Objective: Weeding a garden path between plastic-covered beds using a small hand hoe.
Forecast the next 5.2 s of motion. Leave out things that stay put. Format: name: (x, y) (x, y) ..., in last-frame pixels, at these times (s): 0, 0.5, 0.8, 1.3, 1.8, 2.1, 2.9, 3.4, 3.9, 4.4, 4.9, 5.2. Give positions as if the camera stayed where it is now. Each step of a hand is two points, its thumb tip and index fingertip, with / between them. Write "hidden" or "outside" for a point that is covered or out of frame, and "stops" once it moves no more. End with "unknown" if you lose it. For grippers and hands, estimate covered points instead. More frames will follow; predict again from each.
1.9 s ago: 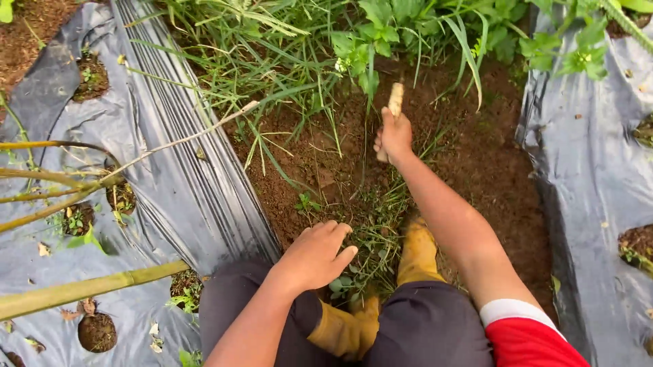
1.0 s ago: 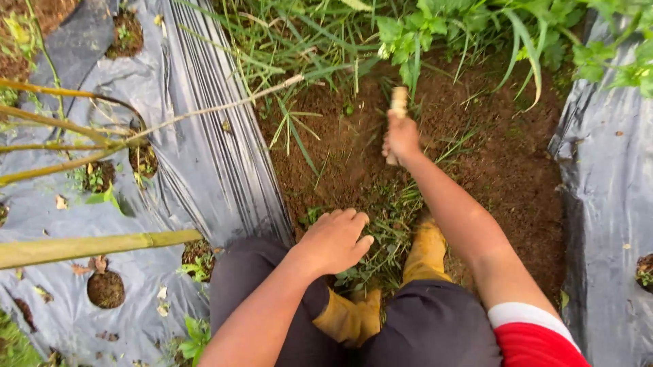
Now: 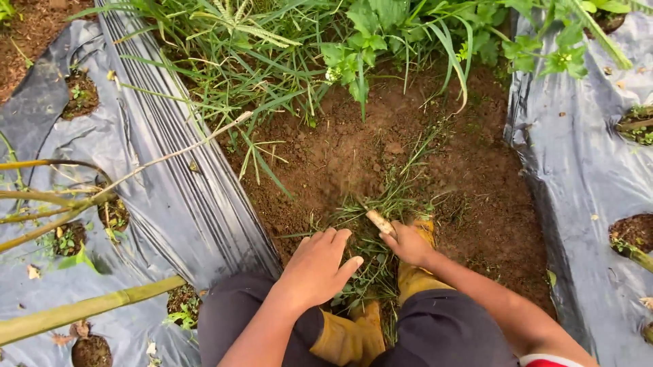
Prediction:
small hand hoe with wooden handle: (377, 219) (450, 187) (443, 212) (405, 180) (427, 258) (420, 338) (472, 306) (288, 317) (296, 317) (332, 319) (315, 328) (319, 326)
muddy tuft of grass: hidden hidden hidden hidden (440, 232) (428, 305) (419, 262) (256, 279) (257, 259) (260, 294) (263, 291) (272, 284)
left hand: (360, 259)/(348, 228) (360, 260)/(348, 231) (362, 263)/(351, 235) (358, 258)/(346, 237) (377, 286)/(366, 233) (348, 309)/(346, 279) (255, 276)/(261, 271) (258, 272)/(261, 234) (261, 252)/(254, 220) (232, 281)/(249, 281) (238, 274)/(256, 269) (249, 263)/(263, 259)
right hand: (381, 235)/(390, 237) (442, 197)/(447, 216) (439, 225)/(453, 232) (401, 190)/(399, 205) (457, 297)/(478, 284) outside outside/(465, 359) outside outside outside outside outside

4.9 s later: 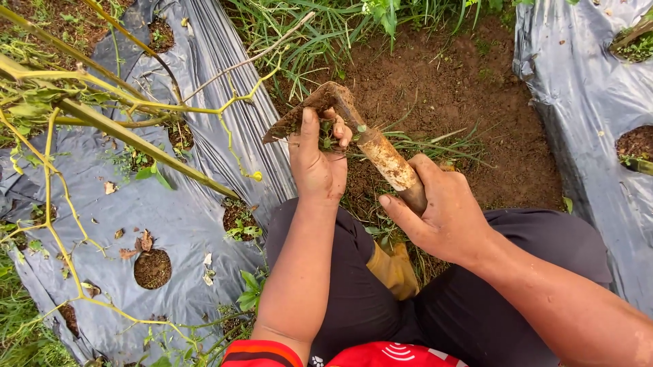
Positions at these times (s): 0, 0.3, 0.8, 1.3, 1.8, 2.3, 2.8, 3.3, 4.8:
small hand hoe with wooden handle: (373, 145) (377, 140) (625, 64) (412, 107) (408, 78) (379, 62) (353, 40) (370, 51) (379, 65)
left hand: (310, 116)/(323, 113) (315, 116)/(325, 117) (423, 219)/(409, 203) (392, 165)/(385, 150) (390, 152)/(378, 155) (385, 147)/(381, 151) (376, 151)/(375, 151) (375, 147)/(371, 150) (382, 155)/(374, 163)
right hand: (388, 193)/(405, 189) (391, 191)/(403, 192) (645, 71)/(579, 90) (412, 119)/(408, 128) (404, 85)/(399, 94) (373, 72)/(372, 81) (351, 51)/(350, 65) (361, 56)/(361, 65) (375, 70)/(376, 75)

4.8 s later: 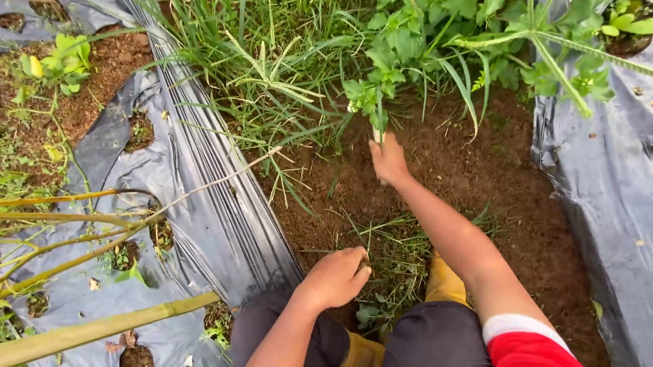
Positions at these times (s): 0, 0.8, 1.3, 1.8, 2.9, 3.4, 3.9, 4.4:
small hand hoe with wooden handle: (379, 135) (372, 202) (402, 119) (414, 148) (392, 162) (399, 161) (386, 138) (389, 142)
left hand: (370, 270)/(364, 270) (366, 269)/(365, 263) (365, 269)/(362, 262) (367, 271)/(363, 264) (366, 263)/(363, 264) (366, 264)/(365, 264) (370, 272)/(367, 256) (371, 274)/(367, 270)
right hand: (373, 142)/(375, 144) (380, 213)/(386, 216) (394, 134)/(394, 138) (403, 163)/(407, 166) (385, 178)/(388, 182) (391, 178)/(396, 182) (381, 153)/(381, 156) (385, 157)/(386, 158)

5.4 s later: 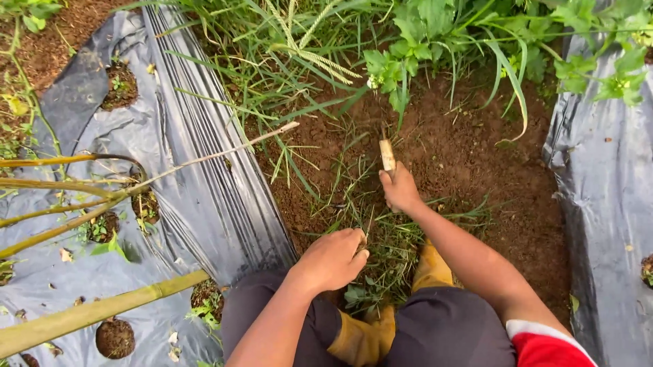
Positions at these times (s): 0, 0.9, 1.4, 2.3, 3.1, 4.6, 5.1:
small hand hoe with wooden handle: (387, 154) (430, 111) (425, 202) (477, 117) (453, 109) (466, 123) (481, 120)
left hand: (365, 252)/(360, 239) (443, 302)/(436, 283) outside (396, 282)/(383, 254) (399, 256)/(383, 240) (397, 268)/(382, 239) (400, 270)/(383, 243)
right hand: (381, 170)/(386, 174) (422, 130)/(426, 132) (424, 222)/(426, 225) (464, 129)/(460, 129) (444, 110)/(437, 119) (454, 131)/(448, 144) (470, 128)/(462, 143)

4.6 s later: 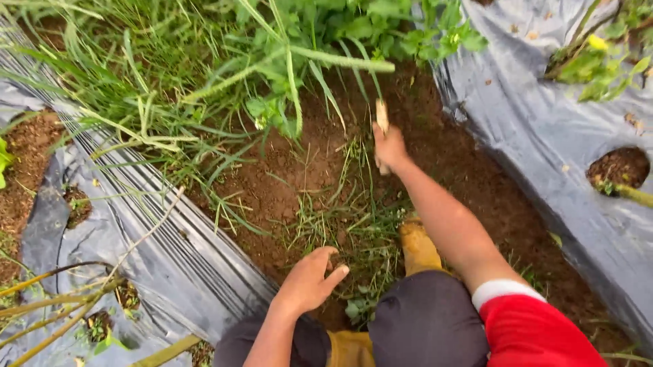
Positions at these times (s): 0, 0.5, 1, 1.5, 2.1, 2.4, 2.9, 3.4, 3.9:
small hand hoe with wooden handle: (382, 114) (388, 108) (381, 177) (424, 143) (366, 111) (368, 128) (361, 138) (361, 125) (368, 116)
left hand: (348, 270)/(335, 248) (349, 271)/(337, 252) (350, 276)/(339, 255) (350, 278)/(339, 257) (347, 272)/(336, 254) (346, 268)/(333, 249) (345, 270)/(332, 248) (351, 274)/(338, 251) (354, 281)/(342, 260)
right hand: (375, 125)/(376, 138) (382, 119)/(384, 133) (384, 188)/(396, 205) (420, 161)/(438, 146) (361, 121)/(358, 126) (364, 139)/(366, 147) (356, 148)/(359, 158) (355, 135)/(356, 146) (361, 126)/(360, 132)

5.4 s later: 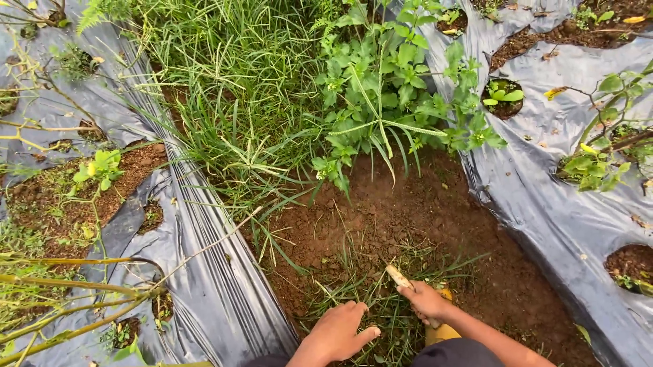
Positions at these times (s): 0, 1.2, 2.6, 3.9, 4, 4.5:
small hand hoe with wooden handle: (397, 276) (398, 276) (291, 208) (308, 243) (319, 241) (403, 302)
left hand: (379, 331)/(365, 315) (380, 332)/(367, 313) (341, 277)/(345, 286) (351, 309)/(343, 324) (349, 313)/(343, 320) (338, 285)/(329, 278)
right hand: (400, 288)/(405, 295) (400, 290)/(406, 294) (293, 213)/(292, 226) (312, 248)/(315, 259) (326, 250)/(324, 256) (415, 310)/(420, 312)

